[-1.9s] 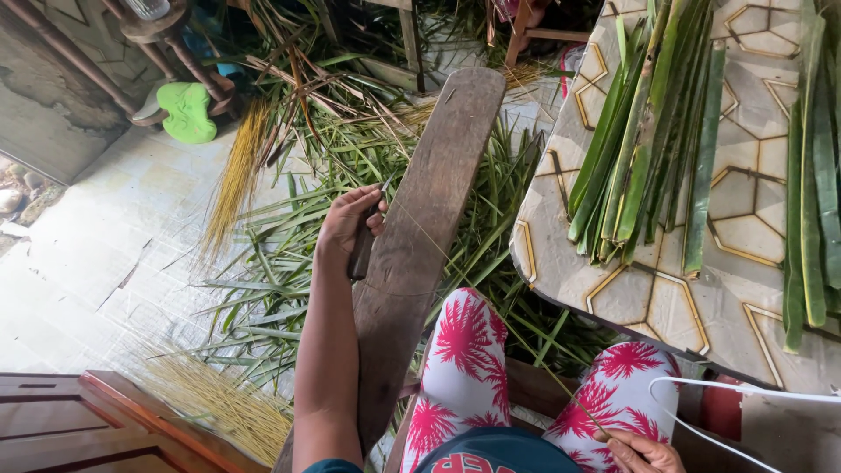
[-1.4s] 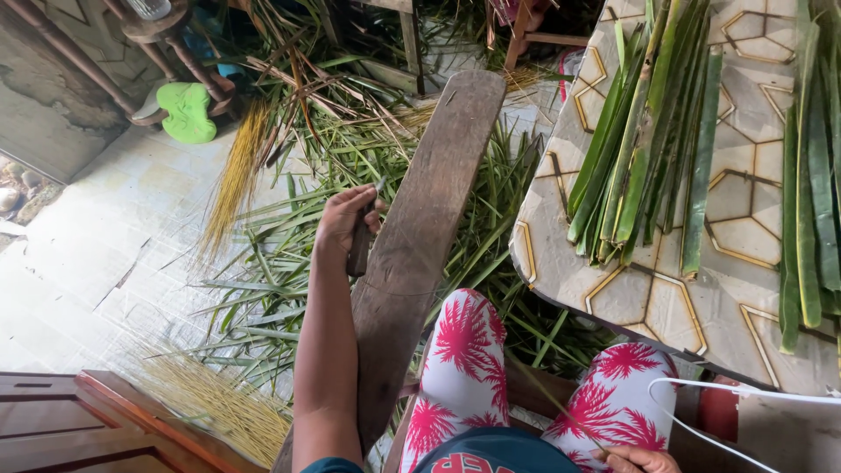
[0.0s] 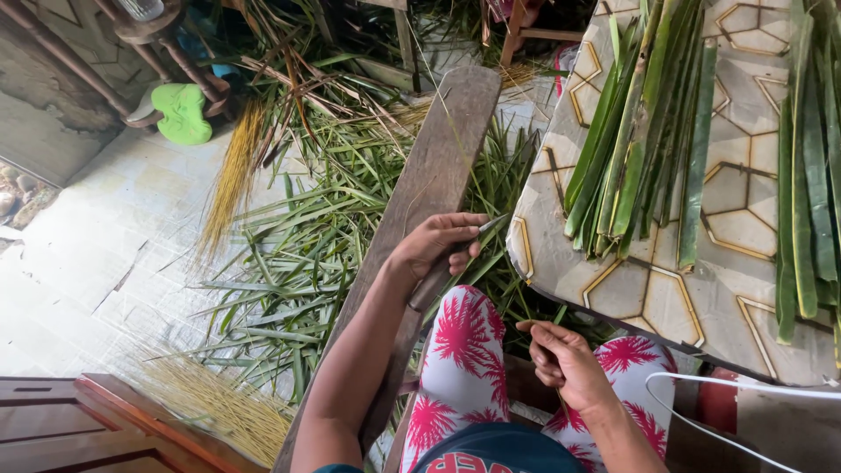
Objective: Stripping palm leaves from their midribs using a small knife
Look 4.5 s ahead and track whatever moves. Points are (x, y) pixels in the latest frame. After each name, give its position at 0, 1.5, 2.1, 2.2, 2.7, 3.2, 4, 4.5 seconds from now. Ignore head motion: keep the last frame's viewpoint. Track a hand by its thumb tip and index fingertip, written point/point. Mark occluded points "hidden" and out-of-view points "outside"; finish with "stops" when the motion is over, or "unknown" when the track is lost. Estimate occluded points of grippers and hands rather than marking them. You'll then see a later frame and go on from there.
small knife with dark wooden handle: (451, 260) (391, 231) (439, 252) (450, 257) stops
thin palm midrib: (476, 191) (465, 258) (475, 164) (473, 174) (468, 175) (467, 171) (485, 194) (478, 195)
left hand: (476, 233)/(490, 223) (406, 194)/(414, 183) (464, 222)/(478, 209) (475, 227)/(488, 216) (477, 227)/(486, 217) (482, 229)/(491, 218) (484, 229)/(492, 226) (481, 229)/(484, 226)
right hand: (535, 333)/(517, 330) (552, 378)/(537, 383) (548, 335)/(537, 323) (547, 331)/(537, 317) (551, 331)/(553, 310) (556, 326)/(558, 306) (533, 340)/(516, 335) (534, 338)/(519, 331)

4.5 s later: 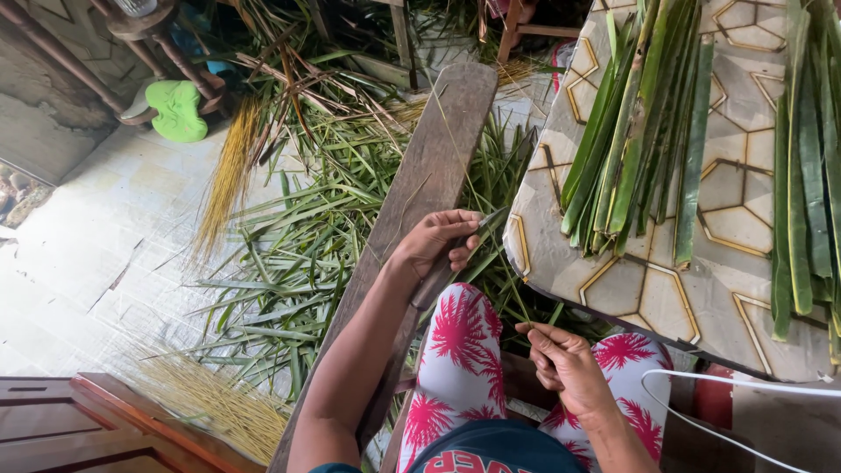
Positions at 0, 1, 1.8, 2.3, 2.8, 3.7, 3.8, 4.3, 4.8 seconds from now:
small knife with dark wooden handle: (451, 256) (416, 237) (382, 225) (449, 259) (412, 239) (462, 266) (454, 256) (470, 276) (466, 271)
thin palm midrib: (474, 193) (463, 237) (450, 257) (482, 216) (463, 235) (474, 164) (467, 173) (488, 148) (476, 157)
left hand: (477, 227)/(480, 224) (440, 204)/(439, 205) (393, 187)/(400, 172) (476, 233)/(482, 229) (433, 205)/(440, 201) (490, 239)/(497, 236) (480, 230)/(486, 225) (502, 249)/(513, 243) (497, 243)/(502, 239)
right hand: (530, 336)/(516, 330) (547, 369)/(530, 368) (563, 386)/(546, 384) (552, 360)/(536, 359) (558, 385)/(542, 384) (546, 336)/(526, 335) (546, 342)/(526, 339) (547, 320)/(528, 316) (535, 323)/(516, 317)

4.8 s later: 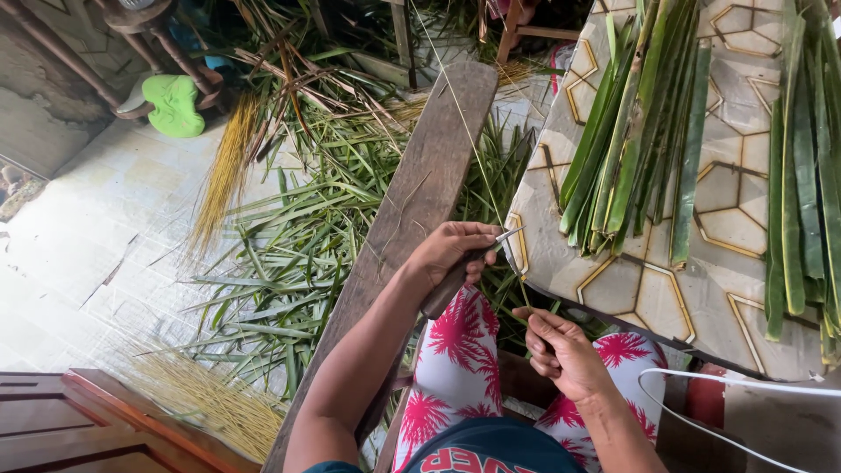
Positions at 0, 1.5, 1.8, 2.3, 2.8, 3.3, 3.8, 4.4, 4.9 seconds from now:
small knife with dark wooden handle: (464, 268) (453, 258) (464, 261) (466, 261) (460, 260) (433, 243) (394, 218) (466, 266) (468, 267)
thin palm midrib: (476, 155) (487, 145) (466, 156) (477, 153) (472, 159) (450, 172) (442, 223) (489, 150) (483, 145)
left hand: (495, 241)/(500, 237) (481, 230)/(494, 222) (492, 232)/(502, 227) (493, 234)/(500, 227) (487, 230)/(492, 227) (456, 209)/(461, 207) (405, 181)/(411, 165) (497, 238)/(501, 236) (499, 239)/(504, 234)
right hand: (532, 321)/(513, 315) (542, 314)/(527, 301) (542, 310)/(536, 292) (535, 313)/(525, 298) (528, 317)/(517, 301) (525, 329)/(513, 316) (535, 346)/(522, 332) (548, 320)/(536, 307) (545, 317)/(533, 303)

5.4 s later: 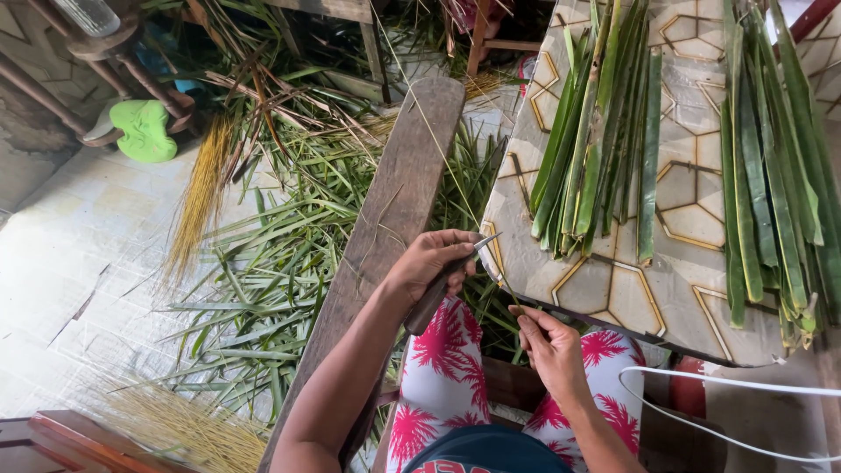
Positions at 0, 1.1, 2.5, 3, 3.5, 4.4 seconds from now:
small knife with dark wooden handle: (445, 277) (447, 275) (437, 273) (394, 241) (442, 275) (405, 251)
thin palm midrib: (447, 163) (444, 161) (433, 166) (404, 185) (449, 162) (427, 184)
left hand: (473, 248)/(479, 244) (472, 248)/(480, 241) (464, 244)/(469, 239) (401, 203)/(408, 191) (470, 249)/(477, 242) (419, 215)/(428, 200)
right hand: (522, 322)/(511, 308) (521, 320)/(513, 304) (522, 318)/(524, 296) (521, 332)/(517, 312) (518, 315)/(506, 303) (510, 332)/(496, 323)

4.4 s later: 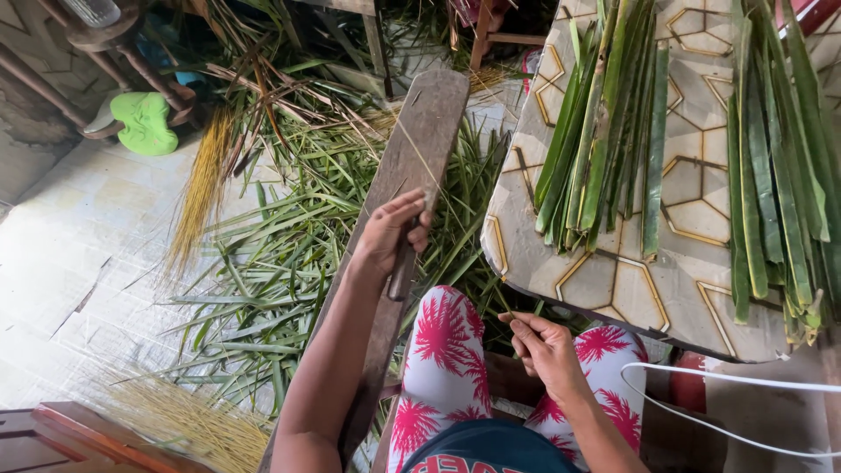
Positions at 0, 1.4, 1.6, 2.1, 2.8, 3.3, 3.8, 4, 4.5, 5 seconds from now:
small knife with dark wooden handle: (409, 244) (405, 248) (429, 265) (411, 251) (418, 260) (391, 239) (449, 275) (436, 266) (447, 271) (454, 270)
thin palm midrib: (431, 177) (424, 174) (438, 165) (425, 180) (428, 187) (435, 243) (436, 161) (424, 167) (441, 135) (438, 132)
left hand: (423, 208)/(432, 194) (423, 215)/(434, 204) (456, 239)/(466, 232) (432, 221)/(440, 215) (441, 231)/(450, 223) (402, 204)/(408, 197) (473, 248)/(480, 243) (462, 237)/(467, 231) (471, 242)/(479, 232) (478, 240)/(485, 229)
right hand: (513, 326)/(499, 318) (505, 327)/(490, 322) (508, 317)/(494, 311) (508, 328)/(493, 322) (512, 335)/(497, 331) (523, 353)/(509, 346) (513, 305)/(499, 301) (514, 307)/(500, 303) (509, 260)/(495, 257) (508, 248)/(496, 249)

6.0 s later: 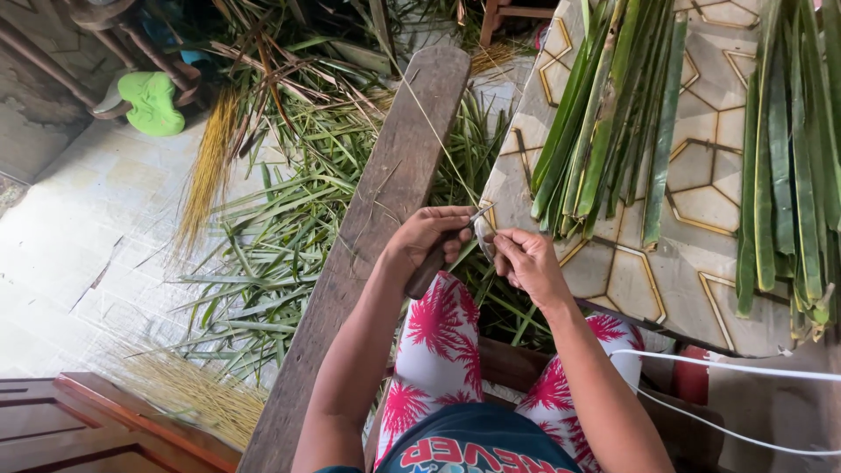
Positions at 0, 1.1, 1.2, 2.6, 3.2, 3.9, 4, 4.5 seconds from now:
small knife with dark wooden handle: (440, 248) (450, 249) (439, 243) (452, 251) (444, 248) (384, 213) (402, 227) (445, 247)
thin palm midrib: (427, 121) (435, 119) (429, 125) (435, 125) (424, 126) (401, 147) (406, 135) (415, 125)
left hand: (468, 220)/(476, 210) (475, 221)/(483, 211) (464, 211)/(470, 201) (478, 226)/(488, 217) (470, 221)/(479, 211) (384, 173)/(384, 157) (413, 187)/(416, 173) (469, 217)/(477, 207)

